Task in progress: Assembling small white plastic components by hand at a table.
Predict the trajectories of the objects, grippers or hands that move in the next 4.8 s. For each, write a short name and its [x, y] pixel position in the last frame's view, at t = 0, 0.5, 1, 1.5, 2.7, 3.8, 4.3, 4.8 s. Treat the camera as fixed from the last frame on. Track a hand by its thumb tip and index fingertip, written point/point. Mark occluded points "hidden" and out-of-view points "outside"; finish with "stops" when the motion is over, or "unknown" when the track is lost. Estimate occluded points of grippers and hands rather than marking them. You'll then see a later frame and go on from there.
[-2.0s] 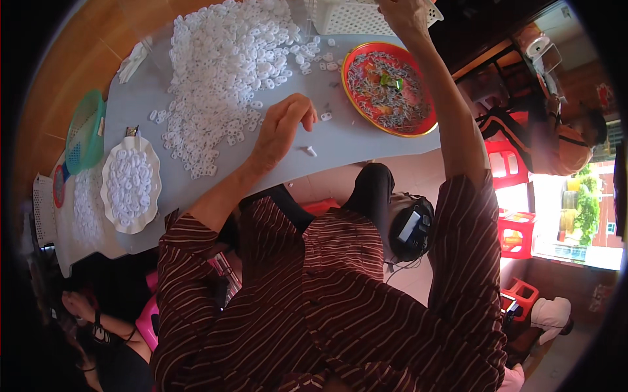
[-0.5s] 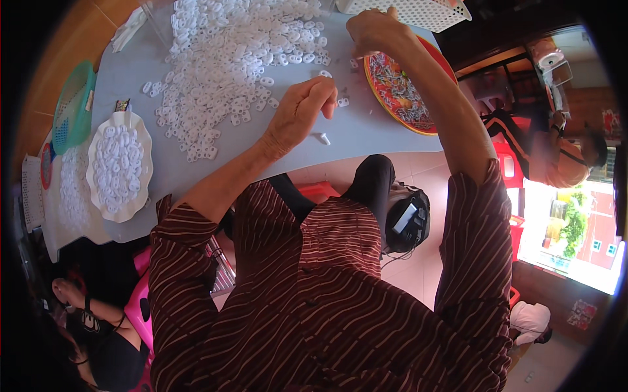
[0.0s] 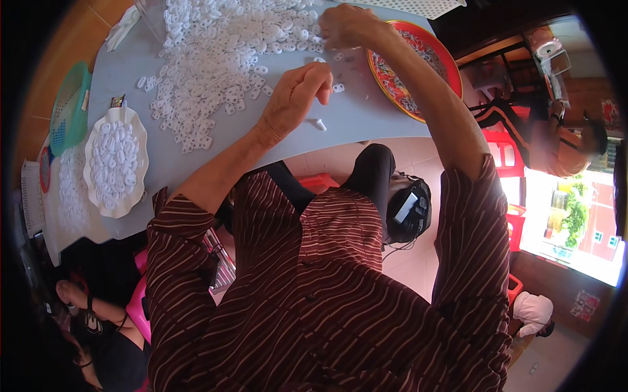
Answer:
flat white plastic plate with holes: hidden hidden hidden hidden [291, 63] hidden [330, 80] [330, 79]
left hand: [325, 70]/[323, 92] [320, 67]/[319, 91] [320, 67]/[322, 91] [312, 59]/[311, 72] [289, 64]/[286, 62] [319, 75]/[312, 83] [326, 75]/[317, 91] [326, 78]/[326, 80]
right hand: [336, 41]/[328, 34] [351, 29]/[357, 27] [336, 35]/[334, 33] [335, 52]/[334, 45] [337, 89]/[338, 80] [336, 91]/[338, 72] [336, 91]/[336, 82] [339, 86]/[337, 77]

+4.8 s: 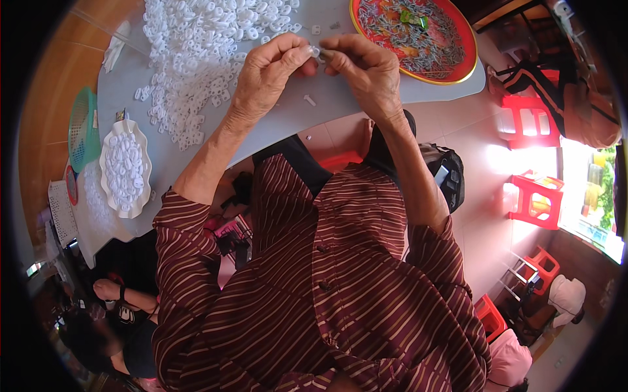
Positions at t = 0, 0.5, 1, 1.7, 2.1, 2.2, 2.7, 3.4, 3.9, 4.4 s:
flat white plastic plate with holes: [315, 51] [317, 57] [317, 58] [319, 56] [319, 58] [319, 60] [320, 56] [318, 56] [310, 50] [335, 48]
left hand: [308, 51]/[311, 53] [310, 55]/[315, 58] [308, 54]/[315, 57] [310, 54]/[316, 59] [312, 56]/[315, 59] [312, 56]/[315, 60] [315, 59]/[318, 57] [309, 60]/[313, 57] [307, 54]/[313, 48] [259, 22]/[264, 16]
right hand: [326, 56]/[324, 47] [330, 53]/[326, 44] [332, 53]/[330, 36] [331, 53]/[331, 36] [329, 55]/[330, 39] [328, 56]/[330, 38] [327, 54]/[328, 51] stops

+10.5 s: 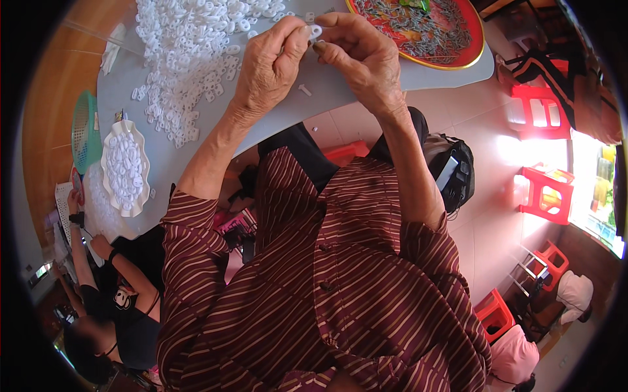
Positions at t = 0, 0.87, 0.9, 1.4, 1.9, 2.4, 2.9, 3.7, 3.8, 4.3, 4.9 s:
white oval plastic cover: [313, 31] [296, 19] [296, 20] [302, 26] [303, 22] [307, 28] [315, 34] [315, 31] [316, 32] [314, 33] [319, 38]
left hand: [307, 30]/[306, 33] [281, 16]/[304, 21] [282, 18]/[305, 24] [284, 25]/[311, 27] [287, 22]/[307, 28] [296, 25]/[304, 41] [307, 31]/[307, 34] stops
right hand: [320, 48]/[322, 24] [329, 38]/[322, 26] [330, 35]/[323, 26] [321, 45]/[317, 33] [326, 43]/[322, 33] [323, 44]/[323, 30] [321, 47]/[326, 27] [327, 42]/[329, 25] [327, 43]/[329, 25] [325, 45]/[324, 25] [310, 56]/[319, 32]

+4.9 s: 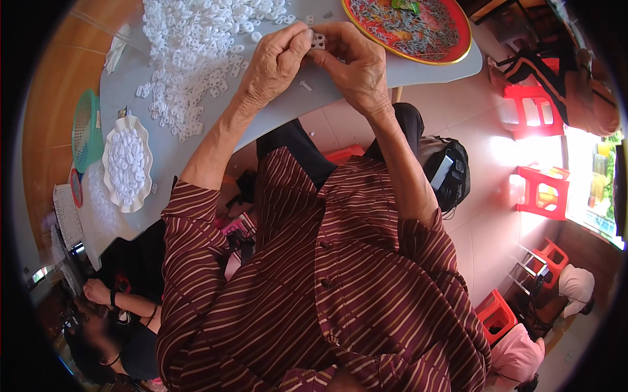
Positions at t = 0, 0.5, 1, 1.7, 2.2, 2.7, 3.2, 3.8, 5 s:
left hand: [309, 32]/[306, 36] [313, 35]/[312, 39] [315, 43]/[314, 41] [311, 48]/[311, 56] [255, 17]/[277, 24] [269, 16]/[287, 27] [288, 23]/[295, 31] [283, 24]/[294, 35] [299, 36]/[301, 48]
right hand: [310, 56]/[318, 34] [313, 55]/[323, 40] [319, 59]/[328, 49] [326, 47]/[324, 37] outside [318, 17]/[313, 13] [308, 16]/[299, 8] [304, 8]/[305, 9] [320, 34]/[316, 29]

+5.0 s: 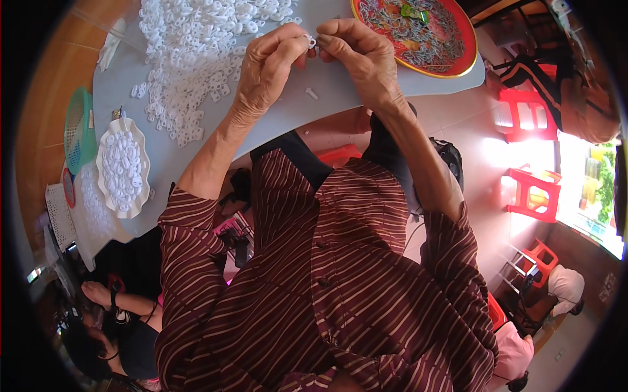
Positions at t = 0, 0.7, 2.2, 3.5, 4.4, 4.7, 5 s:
flat white plastic plate with holes: [326, 52] [326, 52] [326, 52] [326, 52] [326, 52] [305, 72] [307, 65]
left hand: [303, 40]/[304, 53] [310, 49]/[297, 55] [319, 52]/[314, 52] [261, 34]/[263, 29] [296, 79]/[296, 66] [297, 77]/[302, 61] [298, 66]/[302, 56]
right hand: [325, 39]/[320, 33] [327, 39]/[328, 24] [330, 38]/[328, 46] [317, 43]/[314, 46] [324, 43]/[321, 42] stops

